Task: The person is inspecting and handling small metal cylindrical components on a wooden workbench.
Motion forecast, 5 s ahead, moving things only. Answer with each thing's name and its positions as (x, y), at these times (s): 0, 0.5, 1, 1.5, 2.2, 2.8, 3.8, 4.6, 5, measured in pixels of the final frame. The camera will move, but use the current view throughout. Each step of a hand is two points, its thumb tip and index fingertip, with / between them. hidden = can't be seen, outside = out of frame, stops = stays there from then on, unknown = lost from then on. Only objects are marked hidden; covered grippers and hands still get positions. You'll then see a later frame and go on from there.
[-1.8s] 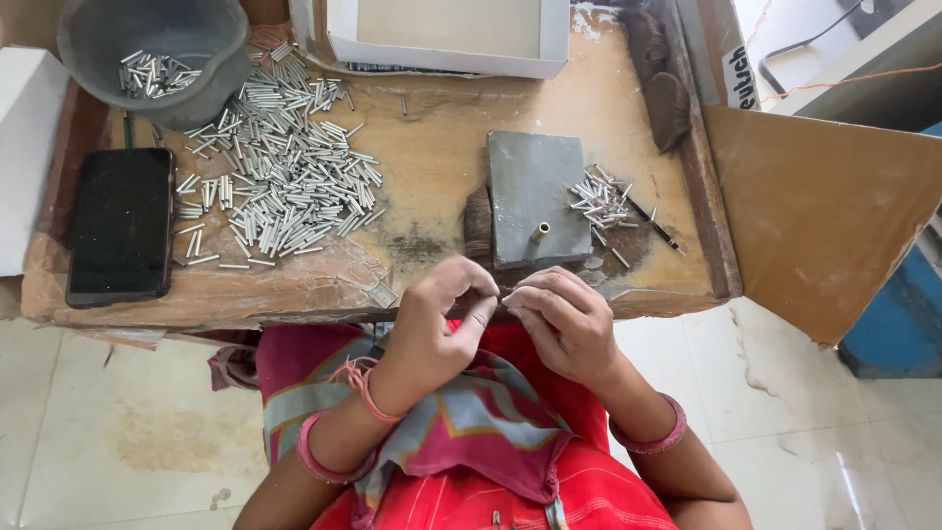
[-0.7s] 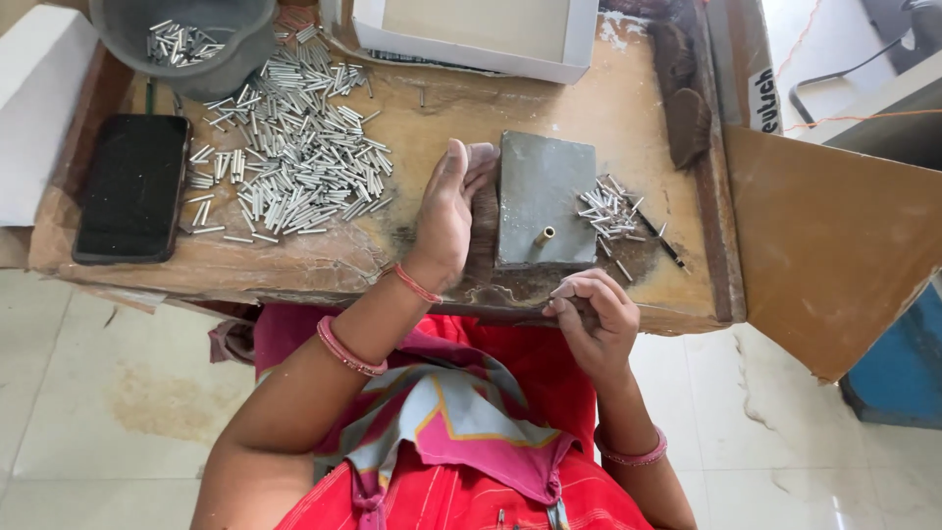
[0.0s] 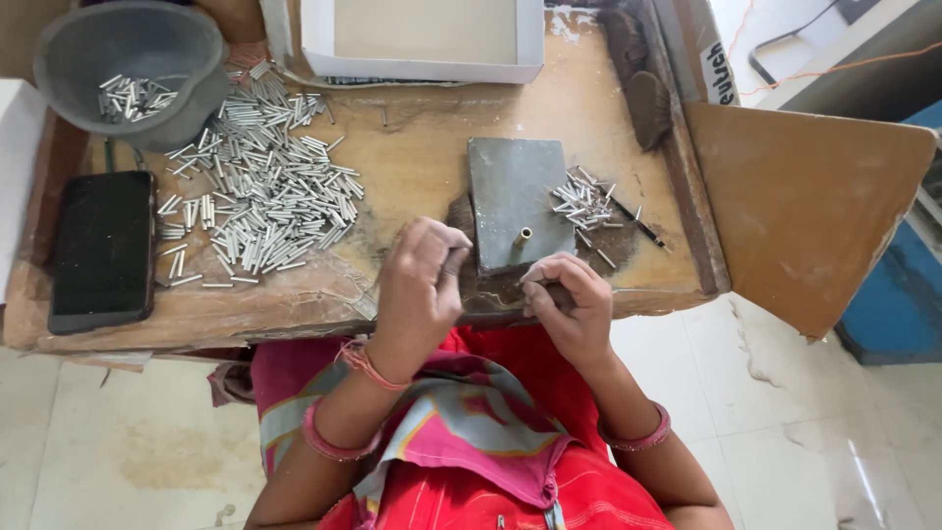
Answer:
small silver metal cylinder: hidden hidden (501, 286) (512, 303) (510, 306) (504, 301) (515, 306) (516, 322) (515, 321)
left hand: (454, 251)/(457, 244) (503, 286)/(508, 276) (497, 307)/(509, 300) (505, 309)/(490, 306) (501, 314)/(485, 309) (497, 310)/(486, 305) (509, 310)/(497, 306) (512, 321)/(500, 321) (513, 323)/(499, 325)
right hand: (532, 285)/(532, 282) (528, 281)/(520, 285) (539, 306)/(533, 298) (532, 306)/(531, 301) (528, 307)/(525, 304) (510, 316)/(512, 264) (529, 308)/(536, 302) (523, 328)/(534, 322) (522, 329)/(530, 325)

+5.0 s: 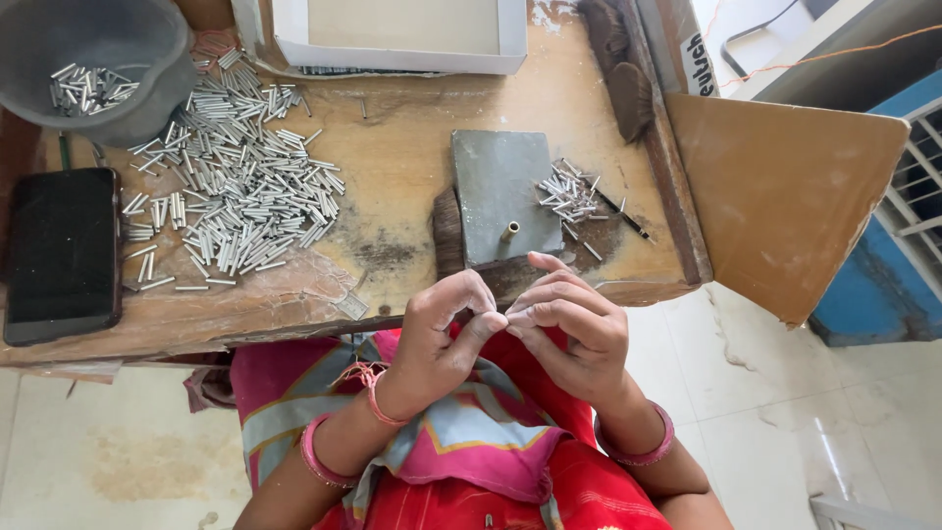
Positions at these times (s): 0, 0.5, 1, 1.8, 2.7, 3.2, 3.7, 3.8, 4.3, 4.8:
small silver metal cylinder: (506, 317) (492, 304) (537, 216) (537, 216) (537, 216) (537, 216) hidden hidden hidden hidden
left hand: (503, 317)/(489, 321) (490, 297)/(479, 306) (445, 208)/(442, 182) (386, 185)/(418, 182) (452, 271)/(458, 229) (463, 277)/(457, 282) (328, 237)/(324, 228) (309, 228)/(302, 218) (467, 276)/(475, 267) (479, 295)/(485, 282)
right hand: (513, 324)/(521, 319) (500, 307)/(500, 293) (537, 230)/(556, 209) (451, 250)/(446, 233) (488, 256)/(485, 253) (475, 291)/(477, 264) (482, 286)/(481, 280) (481, 284)/(480, 277) (497, 278)/(493, 271) (506, 295)/(492, 280)

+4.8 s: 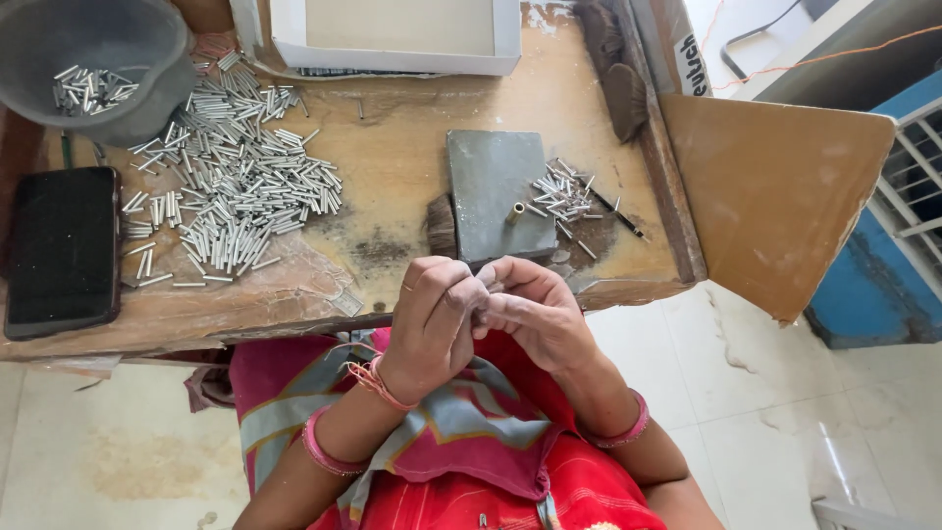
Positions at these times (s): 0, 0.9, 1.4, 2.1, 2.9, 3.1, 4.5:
small silver metal cylinder: (484, 279) (491, 300) (490, 297) (499, 304) (506, 309) (498, 303) (499, 288)
left hand: (473, 294)/(478, 281) (484, 308)/(470, 304) (485, 307)/(471, 303) (487, 305)/(480, 307) (497, 308)/(484, 311) (497, 307)/(482, 306) (492, 294)/(480, 300)
right hand: (501, 295)/(487, 280) (514, 304)/(511, 301) (510, 302)/(502, 288) (511, 309)/(507, 287) (512, 312)/(519, 304) (511, 308)/(517, 297) (507, 289)/(506, 280)

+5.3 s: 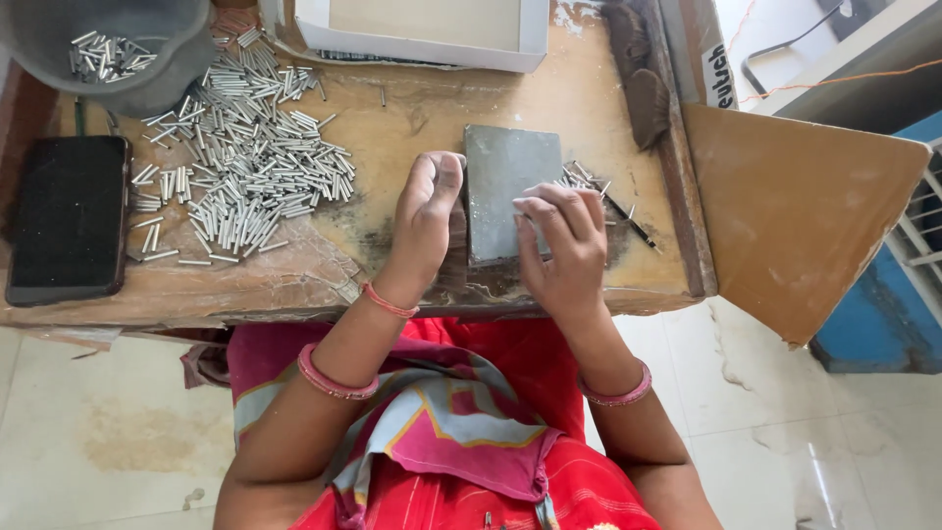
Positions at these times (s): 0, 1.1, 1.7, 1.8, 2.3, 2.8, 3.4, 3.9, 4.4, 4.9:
small silver metal cylinder: hidden hidden hidden hidden hidden hidden (509, 259) (509, 273) (509, 288) (506, 291)
left hand: (457, 164)/(465, 168) (451, 235)/(450, 227) (473, 254)/(470, 252) (480, 268)/(475, 267) (359, 213)/(379, 184) (328, 195)/(342, 187) (490, 264)/(497, 256) (493, 289)/(501, 275) (499, 295)/(489, 288) (501, 297)/(483, 297)
right hand: (524, 214)/(522, 202) (480, 227)/(478, 221) (482, 309)/(488, 292) (488, 285)/(504, 255) (510, 275)/(505, 267) (512, 272)/(509, 265) (523, 261)/(515, 264) (521, 279)/(509, 272) (535, 295)/(534, 291) (530, 296)/(523, 290)

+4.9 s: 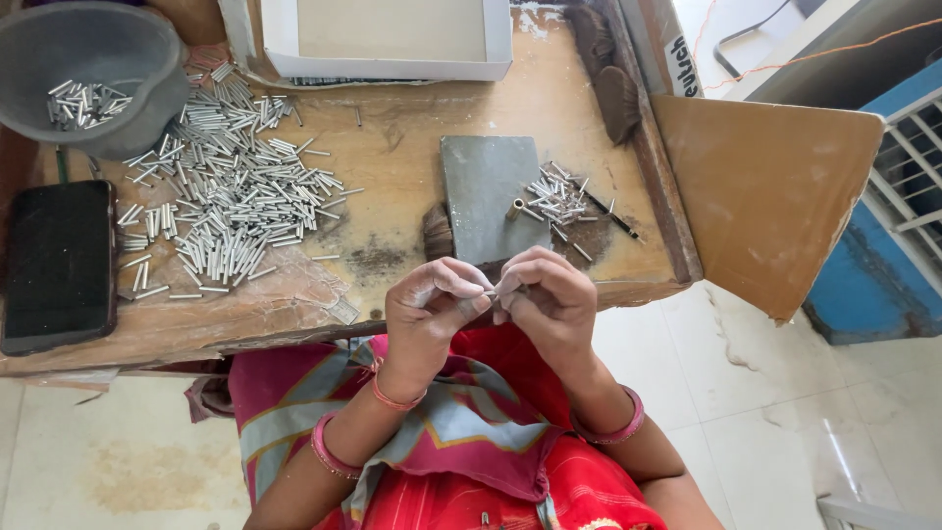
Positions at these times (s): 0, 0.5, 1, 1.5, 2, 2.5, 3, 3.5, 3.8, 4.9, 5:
small silver metal cylinder: (490, 293) (489, 288) (503, 301) (507, 300) (505, 303) (511, 318) (505, 315) hidden hidden hidden hidden
left hand: (486, 300)/(468, 301) (482, 294)/(469, 289) (493, 298)/(485, 305) (496, 299)/(489, 306) (497, 301)/(485, 300) (501, 312)/(493, 321) (501, 315)/(484, 317) (501, 331)/(483, 328) (497, 301)/(438, 213) (388, 185)/(434, 177) (380, 186)/(423, 182)
right hand: (514, 297)/(506, 291) (512, 294)/(507, 269) (519, 301)/(516, 290) (519, 300)/(523, 291) (515, 303)/(521, 297) (519, 319)/(525, 313) (510, 321)/(516, 315) (510, 332)/(504, 326) (569, 220)/(579, 208) (448, 243)/(442, 229) (441, 242)/(437, 228)

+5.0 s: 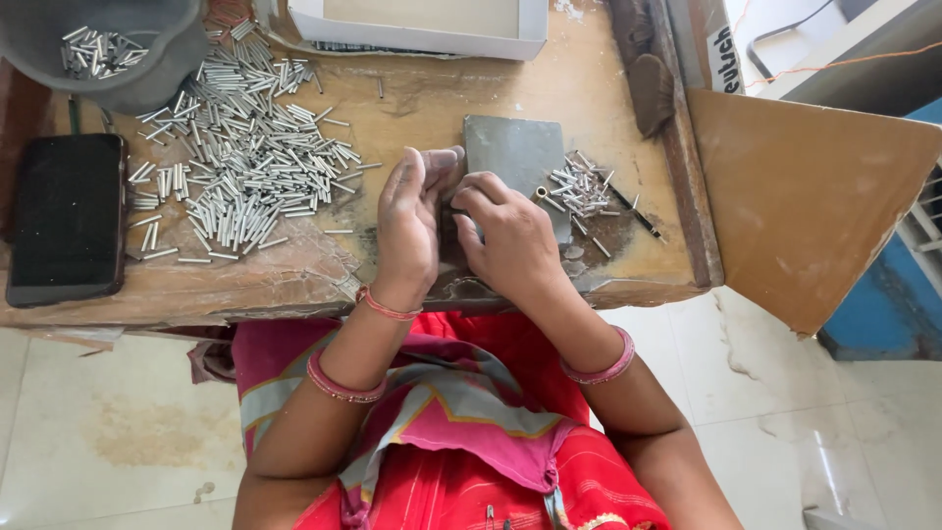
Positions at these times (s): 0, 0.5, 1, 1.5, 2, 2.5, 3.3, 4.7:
small silver metal cylinder: hidden hidden hidden hidden hidden (502, 256) (508, 280) (525, 293)
left hand: (398, 156)/(444, 155) (442, 232)/(443, 213) (463, 249)/(470, 206) (485, 264)/(479, 266) (345, 225)/(348, 217) (484, 261)/(493, 256) (494, 290)/(509, 282) (517, 298)/(504, 294)
right hand: (459, 219)/(456, 204) (457, 225)/(456, 216) (497, 239)/(495, 237) (495, 275)/(507, 251) (501, 279)/(506, 272) (509, 267)/(507, 267) (529, 293)/(521, 279) (540, 300)/(537, 277)

